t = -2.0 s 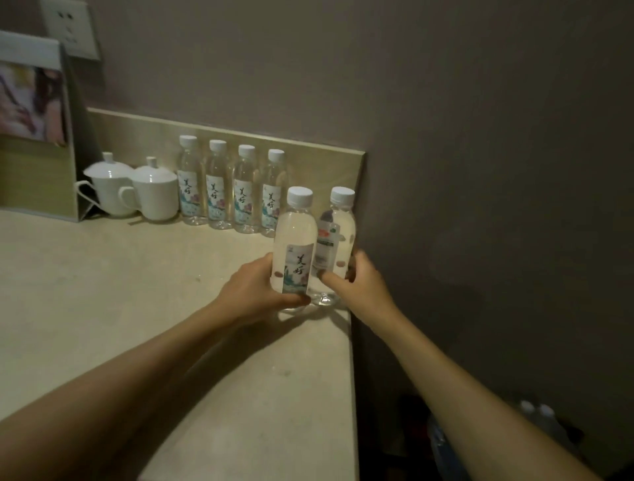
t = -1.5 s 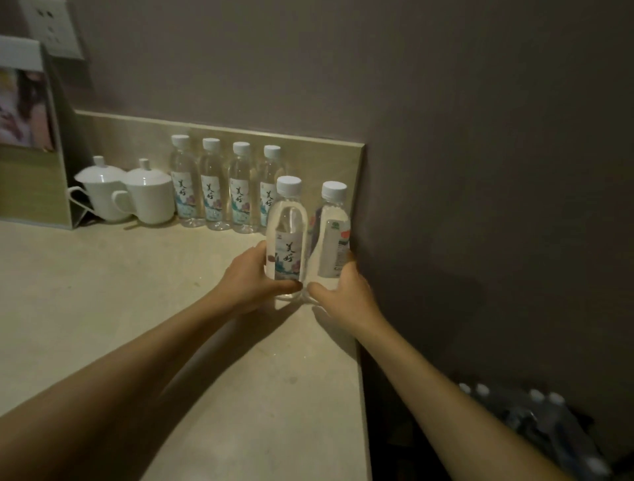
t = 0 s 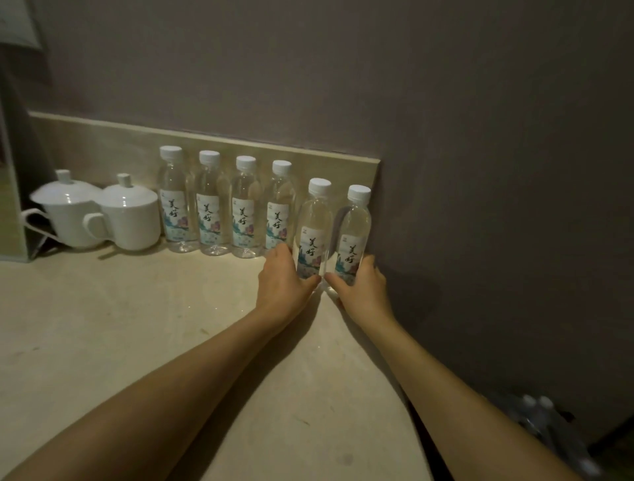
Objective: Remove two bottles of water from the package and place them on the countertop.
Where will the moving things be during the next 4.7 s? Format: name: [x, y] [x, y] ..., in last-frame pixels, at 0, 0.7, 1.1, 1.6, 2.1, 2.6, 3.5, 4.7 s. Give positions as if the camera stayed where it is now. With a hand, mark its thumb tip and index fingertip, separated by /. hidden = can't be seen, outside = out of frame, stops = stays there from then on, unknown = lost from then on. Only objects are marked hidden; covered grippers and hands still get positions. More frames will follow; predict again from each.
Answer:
clear water bottle with white cap: [313, 234] [312, 223] [312, 219] [311, 215] [311, 211] [311, 212] [313, 214] hidden
clear water bottle with white cap: [350, 239] [346, 226] [345, 222] [343, 217] [344, 214] [343, 214] [345, 213] hidden
left hand: [319, 274]/[296, 255] [317, 261]/[291, 240] [321, 256]/[293, 237] [317, 247]/[297, 252] [316, 244]/[297, 246] [316, 245]/[299, 248] [375, 253]/[366, 268] [588, 432]/[565, 431]
right hand: [328, 273]/[354, 263] [331, 260]/[351, 251] [331, 257]/[352, 246] [329, 251]/[347, 241] [331, 248]/[347, 240] [331, 248]/[347, 241] [394, 256]/[400, 248] outside

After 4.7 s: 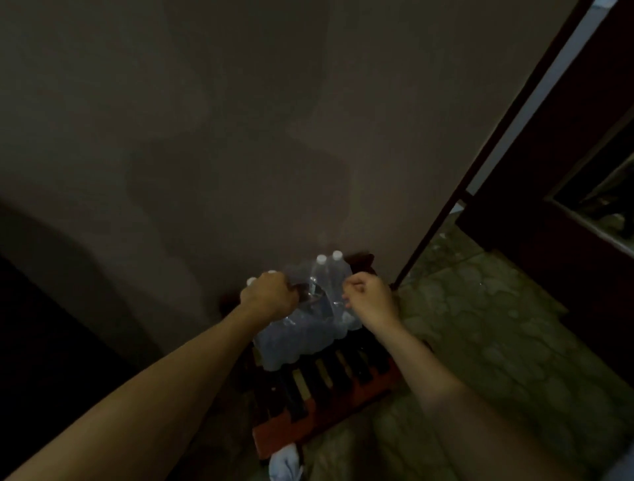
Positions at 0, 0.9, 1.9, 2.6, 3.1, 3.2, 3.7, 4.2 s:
clear water bottle with white cap: [252, 285] [252, 285] [252, 285] [259, 289] [261, 287] [262, 287] [262, 290] [260, 295]
clear water bottle with white cap: [272, 273] [272, 273] [285, 287] [278, 284] [279, 282] [279, 282] [278, 287] [275, 288]
left hand: [299, 287]/[287, 292] [259, 323]/[265, 326] [245, 284]/[245, 286] [260, 284]/[253, 285] [265, 294]/[253, 278] [262, 290]/[255, 277] [254, 289]/[258, 278] [266, 292]/[254, 280]
right hand: [345, 285]/[340, 290] [281, 300]/[280, 283] [277, 296]/[273, 277] [269, 292]/[265, 278] [271, 292]/[265, 277] [272, 292]/[266, 277] [269, 298]/[265, 284] [261, 297]/[257, 287]

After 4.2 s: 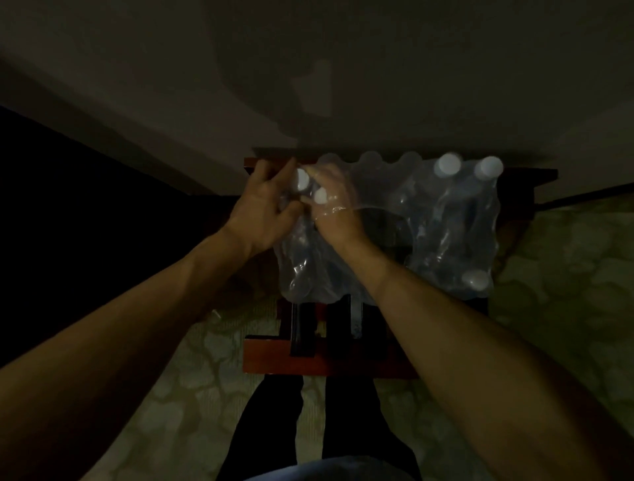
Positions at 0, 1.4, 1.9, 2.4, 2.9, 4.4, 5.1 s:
clear water bottle with white cap: [300, 188] [357, 239] [395, 210] hidden hidden hidden hidden
clear water bottle with white cap: [321, 198] [392, 259] [476, 259] hidden hidden hidden hidden
left hand: [303, 199]/[296, 159] [295, 191]/[283, 172] [422, 259]/[426, 146] unknown
right hand: [300, 193]/[301, 171] [364, 243]/[373, 216] [409, 204]/[432, 170] unknown

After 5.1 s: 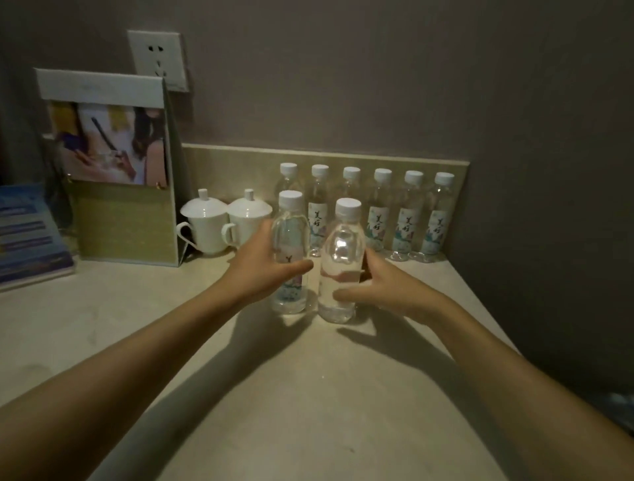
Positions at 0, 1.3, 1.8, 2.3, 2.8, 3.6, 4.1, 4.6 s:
clear water bottle with white cap: [290, 254] [293, 234] [302, 224] stops
clear water bottle with white cap: [342, 262] [329, 237] [334, 226] [336, 222] stops
left hand: [315, 261]/[294, 221] [300, 272]/[287, 252] [307, 257]/[293, 241] [310, 253]/[295, 236] [308, 252]/[296, 232] [308, 251]/[297, 234] [309, 249]/[292, 238] [387, 261]/[369, 264]
right hand: [328, 293]/[332, 248] [316, 271]/[334, 255] [322, 255]/[345, 235] [323, 250]/[345, 231] [321, 249]/[345, 230] [321, 249]/[344, 231] [320, 253]/[345, 233] [399, 261]/[398, 262]

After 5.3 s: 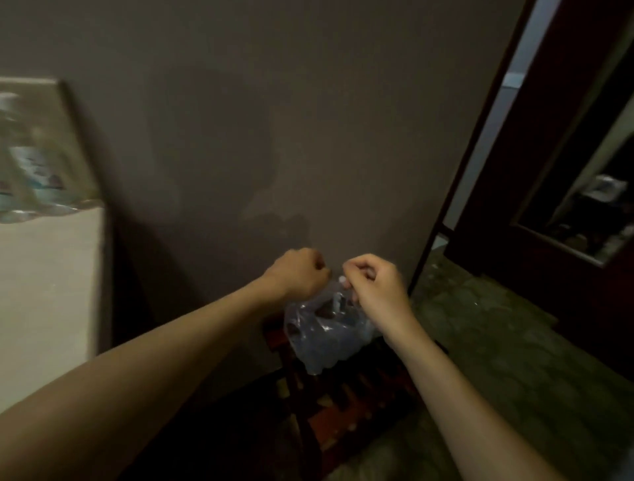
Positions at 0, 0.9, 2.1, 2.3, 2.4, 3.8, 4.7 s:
clear water bottle with white cap: [376, 314] [376, 314] [368, 318] [360, 316] [355, 316] [328, 300] [326, 306]
clear water bottle with white cap: [344, 293] [344, 293] [344, 293] [344, 293] [344, 293] [340, 296] [342, 306]
left hand: [331, 265]/[324, 275] [351, 313]/[350, 314] [369, 323]/[359, 324] [365, 319]/[357, 324] [361, 322]/[355, 323] [335, 304]/[320, 296] [333, 308]/[321, 303]
right hand: [345, 265]/[342, 276] [384, 288]/[380, 289] [369, 300]/[366, 299] [370, 299]/[368, 298] [370, 299]/[368, 298] [340, 288]/[345, 286] [340, 306]/[341, 305]

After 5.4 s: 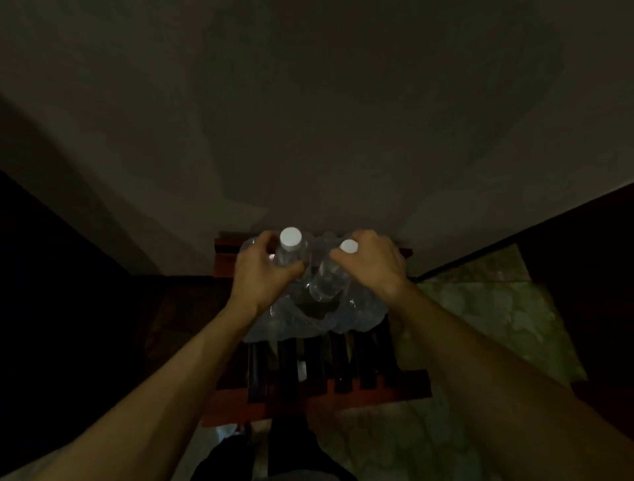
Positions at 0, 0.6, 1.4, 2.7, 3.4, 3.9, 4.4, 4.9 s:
clear water bottle with white cap: [292, 258] [262, 217] hidden hidden hidden hidden hidden hidden
clear water bottle with white cap: [334, 272] [367, 239] hidden hidden hidden hidden hidden hidden
left hand: [308, 263]/[289, 237] [281, 193]/[256, 145] unknown
right hand: [330, 247]/[344, 248] [383, 158]/[416, 168] unknown

